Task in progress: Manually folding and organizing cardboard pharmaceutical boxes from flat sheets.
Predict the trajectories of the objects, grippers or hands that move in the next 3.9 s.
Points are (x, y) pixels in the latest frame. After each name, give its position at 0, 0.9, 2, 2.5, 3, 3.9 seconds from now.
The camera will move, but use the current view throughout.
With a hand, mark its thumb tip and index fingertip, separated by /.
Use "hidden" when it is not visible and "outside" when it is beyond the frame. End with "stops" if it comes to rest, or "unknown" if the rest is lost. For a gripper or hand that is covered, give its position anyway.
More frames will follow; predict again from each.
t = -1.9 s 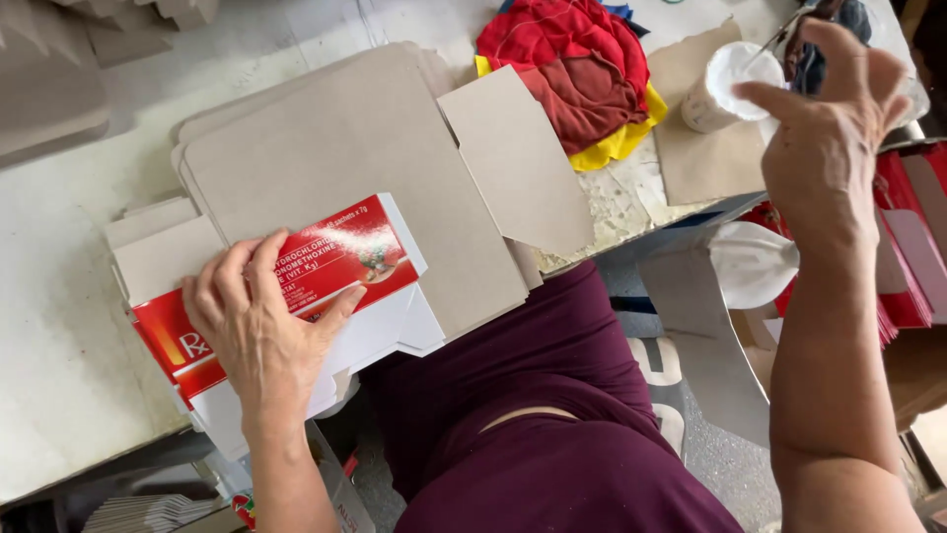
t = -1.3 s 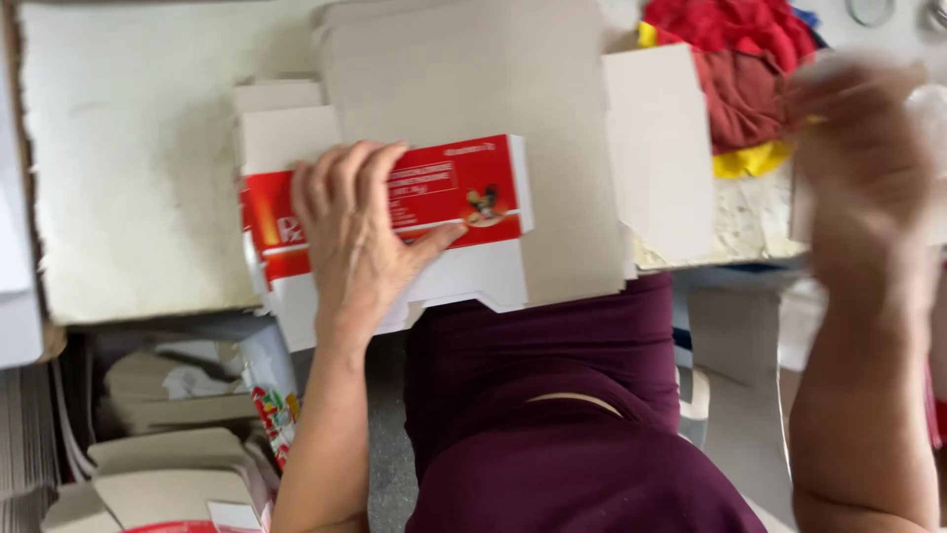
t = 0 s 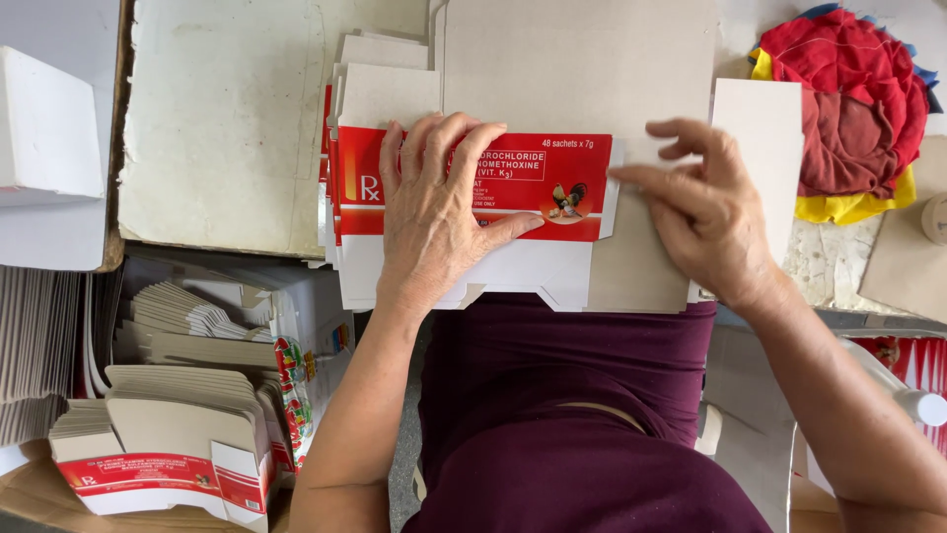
red and white medicine carton: (540, 148) (541, 151) (527, 161) (526, 159) (528, 157) (513, 153)
left hand: (544, 231)/(501, 131) (549, 235)/(498, 133) (540, 235)/(501, 138) (543, 232)/(503, 135) (545, 233)/(501, 132) (583, 291)/(604, 261)
right hand: (654, 190)/(619, 174) (651, 246)/(612, 232) (619, 169)/(650, 69) (598, 173)/(625, 80) (604, 174)/(610, 103) (559, 226)/(639, 84)

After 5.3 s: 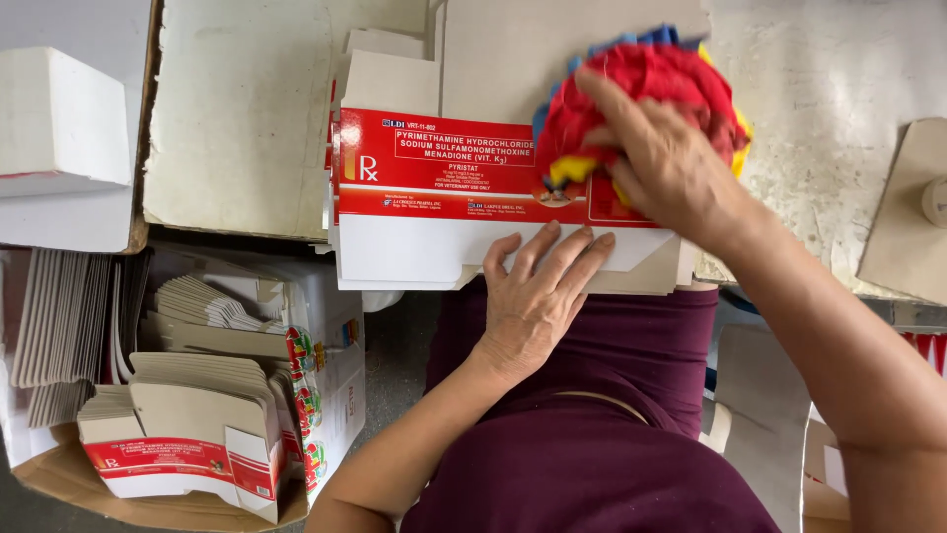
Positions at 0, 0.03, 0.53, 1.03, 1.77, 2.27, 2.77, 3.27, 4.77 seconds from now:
multicolored round cloth rag: (644, 111) (647, 99) (792, 170) (622, 169) (739, 72) (832, 91) stops
red and white medicine carton: hidden hidden hidden hidden hidden hidden hidden (533, 164) (553, 140)
left hand: (594, 281)/(611, 245) (593, 281)/(612, 245) (584, 280)/(601, 248) (586, 277)/(595, 257) (585, 286)/(609, 243) (584, 280)/(609, 248) (595, 300)/(623, 257) (586, 289)/(584, 274) (459, 168)/(410, 103)
right hand: (615, 155)/(588, 66) (622, 138)/(597, 50) (813, 95)/(795, 71) (588, 198)/(561, 126) (739, 72)/outside unknown

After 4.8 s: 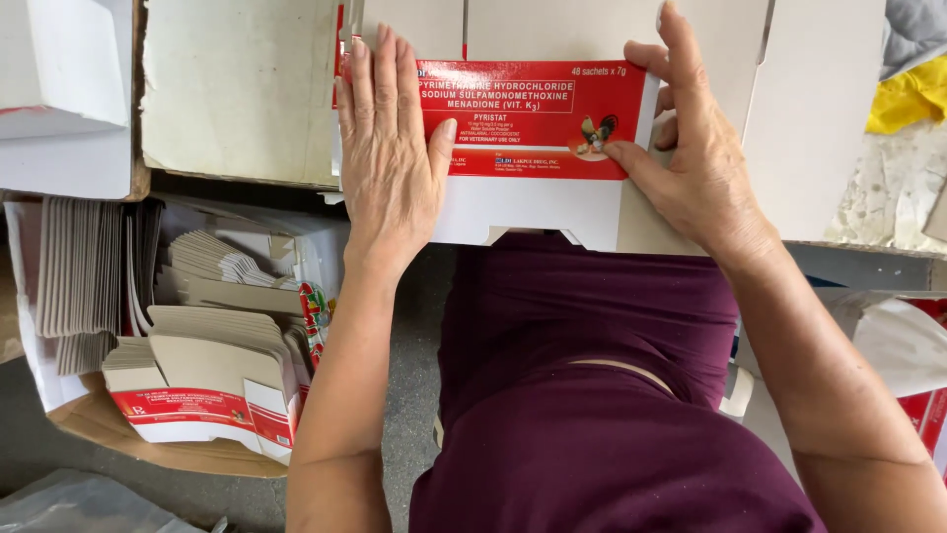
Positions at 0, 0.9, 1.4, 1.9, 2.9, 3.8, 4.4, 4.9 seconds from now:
left hand: (456, 120)/(399, 42) (522, 125)/(502, 44) (597, 146)/(570, 63) (596, 139)/(568, 59) (599, 138)/(567, 59) (602, 138)/(576, 62) stops
right hand: (613, 147)/(678, 23) (613, 150)/(684, 21) (696, 127)/(658, 85) (708, 129)/(644, 86) (726, 174)/(643, 165) (902, 122)/outside (663, 86)/outside (646, 98)/outside

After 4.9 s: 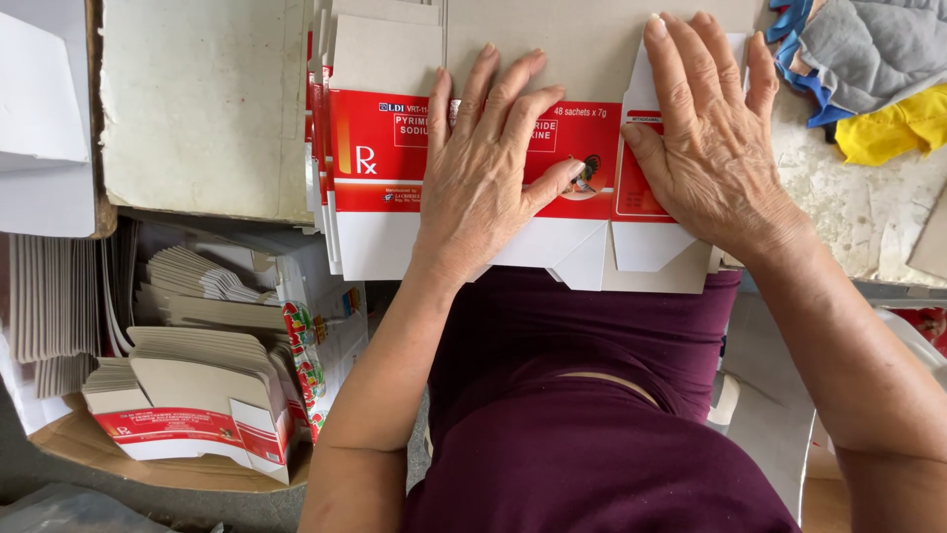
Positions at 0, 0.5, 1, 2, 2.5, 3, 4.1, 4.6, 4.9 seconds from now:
multicolored round cloth rag: (870, 62) (870, 62) (870, 62) (877, 18) (899, 44) stops
red and white medicine carton: hidden hidden hidden hidden hidden outside (456, 170) (543, 129) (558, 124)
left hand: (585, 171)/(557, 95) (587, 173)/(554, 83) (614, 306)/(630, 251) (610, 276)/(631, 256) (610, 287)/(632, 262) (610, 294)/(638, 270) (268, 272)/(176, 259) (446, 166)/(406, 93) (447, 151)/(385, 74)
right hand: (628, 131)/(667, 30) (621, 139)/(645, 46) (630, 130)/(676, 30) (821, 71)/outside unknown

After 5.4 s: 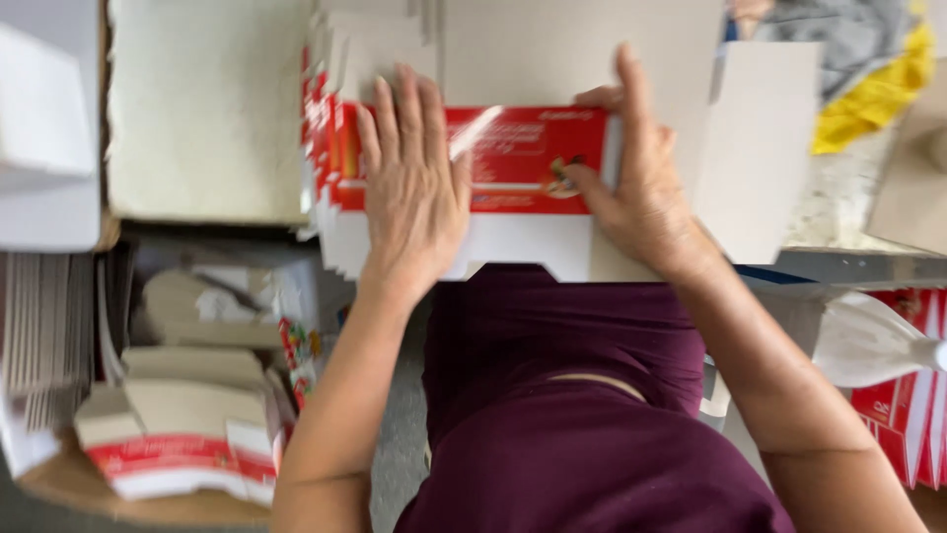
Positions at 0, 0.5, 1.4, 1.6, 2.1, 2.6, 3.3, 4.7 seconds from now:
red and white medicine carton: (547, 118) (583, 107) (528, 119) (522, 114) (524, 112) (522, 113) (523, 113) (500, 118)
left hand: (459, 144)/(411, 75) (595, 178)/(566, 92) (558, 185)/(520, 92) (559, 183)/(525, 93) (563, 182)/(529, 95) (562, 184)/(529, 97) (563, 181)/(526, 95) (553, 176)/(515, 99)
right hand: (570, 167)/(627, 63) outside (641, 172)/(629, 152) (632, 156)/(612, 139) (643, 133)/(619, 109) (637, 148)/(611, 131) (744, 183)/(732, 180) (580, 129)/(590, 36)

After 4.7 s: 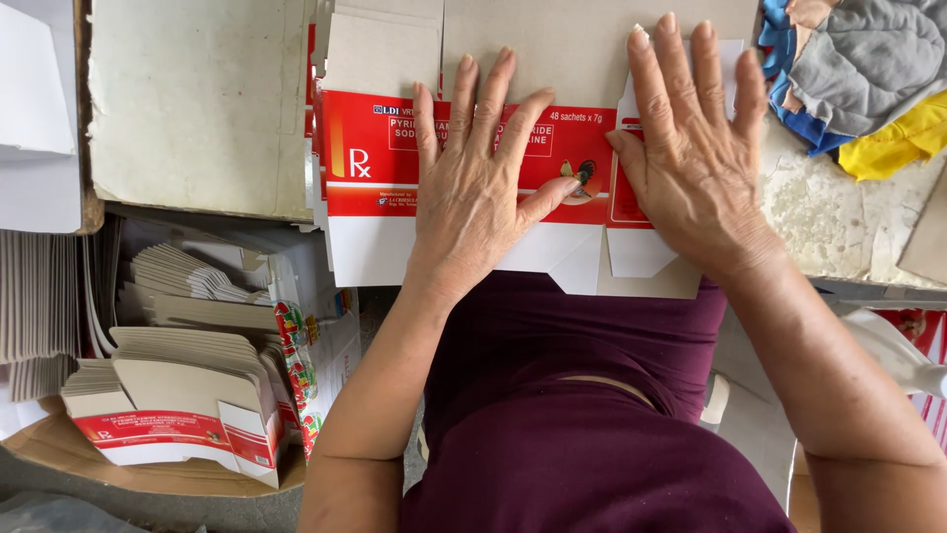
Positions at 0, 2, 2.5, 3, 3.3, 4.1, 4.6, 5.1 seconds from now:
red and white medicine carton: hidden hidden hidden hidden (534, 152) (528, 154) (555, 143) (571, 137)
left hand: (582, 187)/(548, 100) (594, 275)/(620, 250) (593, 278)/(622, 254) (590, 277)/(621, 250) (576, 278)/(593, 255) (281, 287)/(239, 245) (444, 205)/(400, 115) (445, 148)/(388, 71)
right hand: (615, 138)/(642, 39) (866, 58)/outside unknown

